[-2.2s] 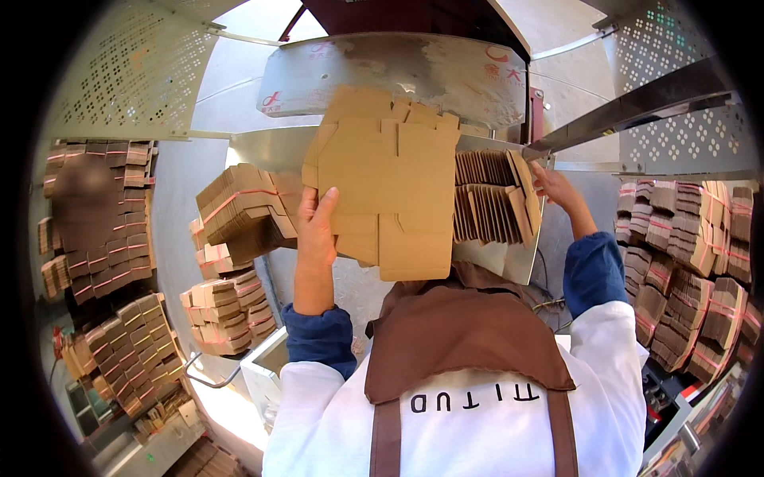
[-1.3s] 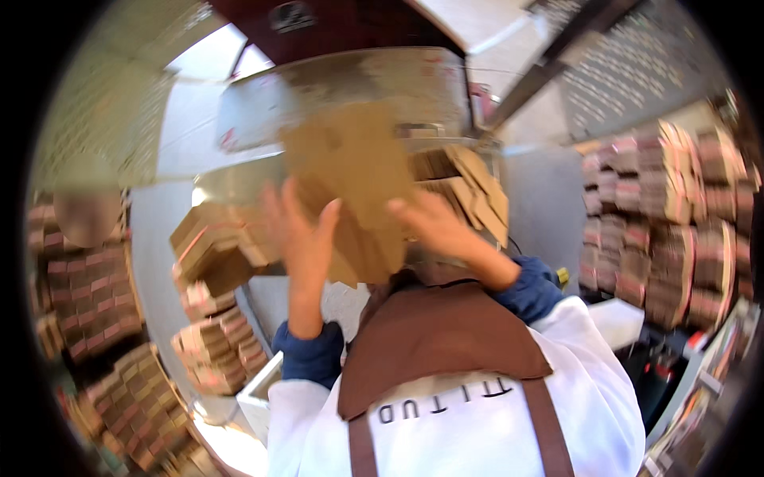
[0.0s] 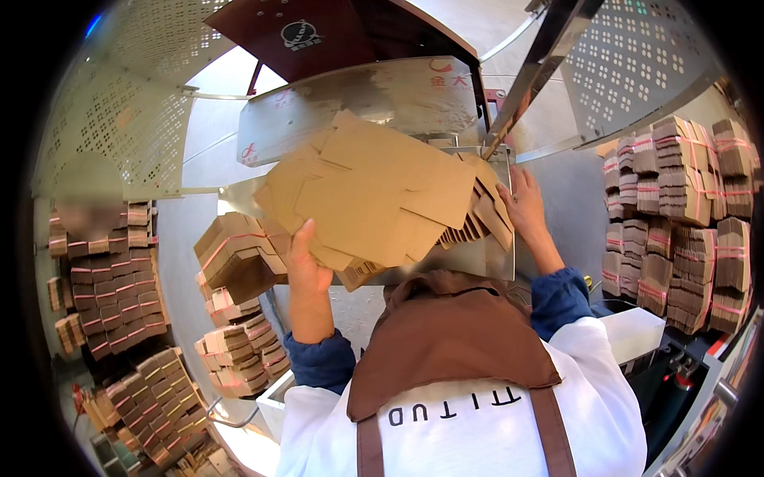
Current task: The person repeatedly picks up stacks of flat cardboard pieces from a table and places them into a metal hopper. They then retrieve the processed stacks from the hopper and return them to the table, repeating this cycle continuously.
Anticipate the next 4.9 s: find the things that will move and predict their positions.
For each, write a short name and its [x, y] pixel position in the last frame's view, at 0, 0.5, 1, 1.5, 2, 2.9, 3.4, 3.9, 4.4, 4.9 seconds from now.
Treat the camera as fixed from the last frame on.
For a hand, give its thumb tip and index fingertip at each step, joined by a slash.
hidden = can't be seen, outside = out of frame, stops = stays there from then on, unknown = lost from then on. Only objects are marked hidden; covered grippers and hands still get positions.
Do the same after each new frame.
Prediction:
small bunch of flat cardboard blanks: [362, 197] [362, 214] [291, 320] [342, 373] [335, 407] [279, 405] [276, 427] [266, 436] [260, 431] [253, 433]
flat die-cut cardboard sheet: [388, 191] [390, 200] [326, 260] [251, 378] [243, 378] [252, 429] [219, 404] [253, 420] [255, 429] [247, 430]
left hand: [308, 221]/[308, 201] [312, 244]/[312, 220] [287, 332]/[283, 308] [288, 383]/[283, 366] [353, 429]/[348, 419] [300, 415]/[300, 411] [293, 444]/[292, 440] [283, 455]/[281, 446] [269, 455]/[268, 443] [256, 451]/[257, 451]
right hand: [496, 190]/[511, 171] [435, 167]/[442, 161] [347, 206]/[351, 205] [259, 356]/[248, 343] [245, 355]/[240, 354] [247, 416]/[244, 425] [214, 387]/[211, 387] [231, 405]/[232, 403] [245, 409]/[252, 410] [244, 410]/[252, 412]

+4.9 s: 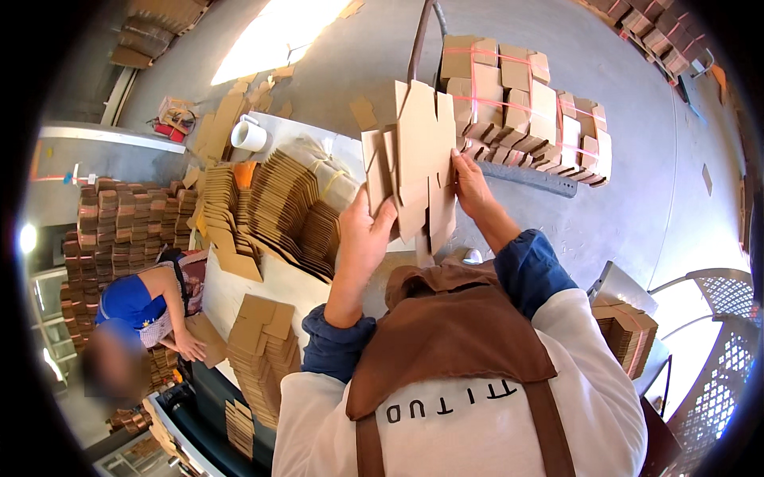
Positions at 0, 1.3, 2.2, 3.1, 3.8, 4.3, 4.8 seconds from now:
small bunch of flat cardboard blanks: [414, 167] [431, 181] [460, 168] [545, 265] [554, 393] [535, 464] outside
flat die-cut cardboard sheet: [425, 155] [576, 170] [472, 154] hidden hidden hidden hidden
left hand: [387, 200]/[380, 183] [379, 194]/[377, 179] [438, 200]/[444, 176] [510, 297]/[520, 236] [528, 410]/[555, 390] [552, 455]/[547, 453] outside
right hand: [456, 151]/[442, 155] [545, 167]/[528, 171] [503, 155]/[476, 163] [537, 250]/[511, 237] [554, 397]/[546, 376] [519, 473]/[515, 467] outside

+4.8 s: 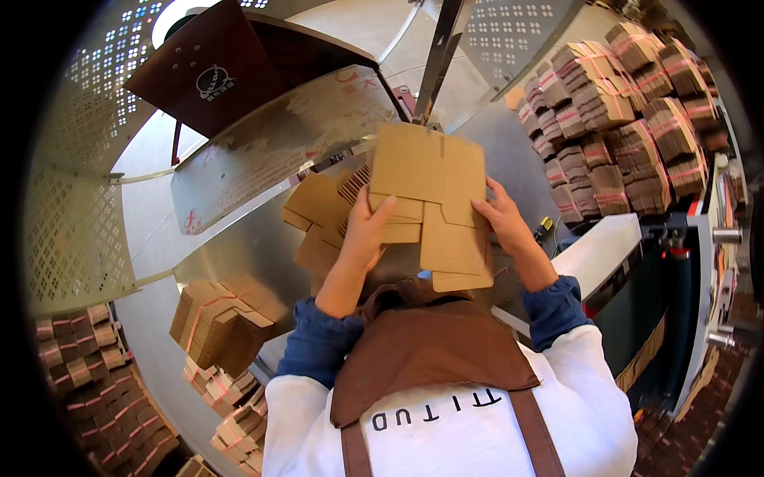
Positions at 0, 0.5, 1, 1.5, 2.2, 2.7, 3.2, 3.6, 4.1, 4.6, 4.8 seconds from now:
small bunch of flat cardboard blanks: [430, 200] [431, 189] [437, 190] [435, 194] [448, 185] hidden hidden hidden hidden hidden hidden
large stack of cardboard blanks: [352, 203] [352, 203] [352, 203] [352, 203] [383, 183] [374, 171] [382, 182] [383, 177] [375, 184] [356, 173] [353, 179]
flat die-cut cardboard sheet: [316, 212] [316, 212] [316, 212] [316, 212] [336, 205] [340, 185] [365, 190] [350, 179] [371, 217] [392, 211] [384, 218]
left hand: [394, 199]/[389, 181] [395, 150]/[393, 154] [308, 204]/[303, 202] [272, 248]/[275, 253] [329, 221]/[339, 218] [334, 184]/[345, 183] [348, 194]/[344, 191] [329, 185]/[344, 188] [344, 213]/[326, 199] [351, 243]/[314, 213] [315, 232]/[306, 223]
right hand: [475, 199]/[479, 180] [447, 186]/[448, 173] [446, 184]/[448, 178] [444, 184]/[447, 176] [446, 161]/[448, 164] [429, 159]/[427, 171] [426, 157]/[416, 169] [414, 153]/[401, 165] [409, 175]/[400, 159] [427, 159]/[414, 152] [417, 149]/[403, 150]

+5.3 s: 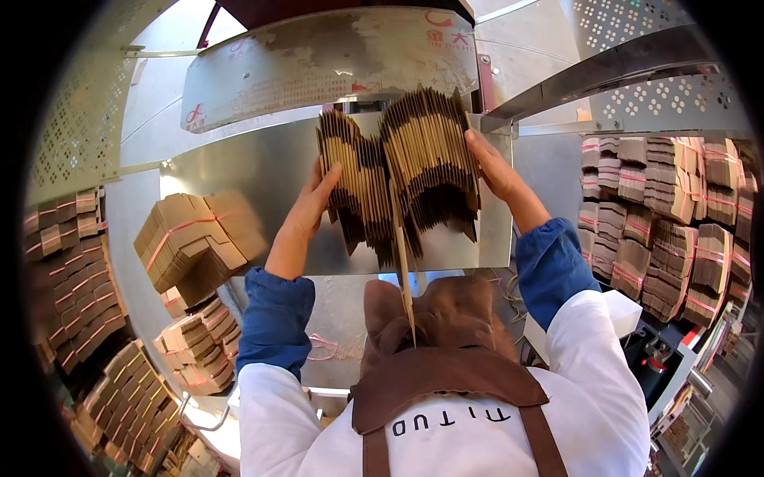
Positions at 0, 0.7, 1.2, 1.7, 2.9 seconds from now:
large stack of cardboard blanks: [400, 173] [448, 155] [453, 154] [390, 181] [449, 156]
flat die-cut cardboard sheet: [402, 250] [474, 241] [486, 224] [469, 193] hidden
left hand: [337, 167]/[336, 156] [412, 148]/[384, 137] [419, 144]/[387, 136] [371, 150]/[394, 147] [406, 164]/[386, 144]
right hand: [469, 135]/[460, 127] [503, 128]/[505, 130] [495, 256]/[506, 248] [529, 185]/[527, 167] [426, 171]/[437, 126]

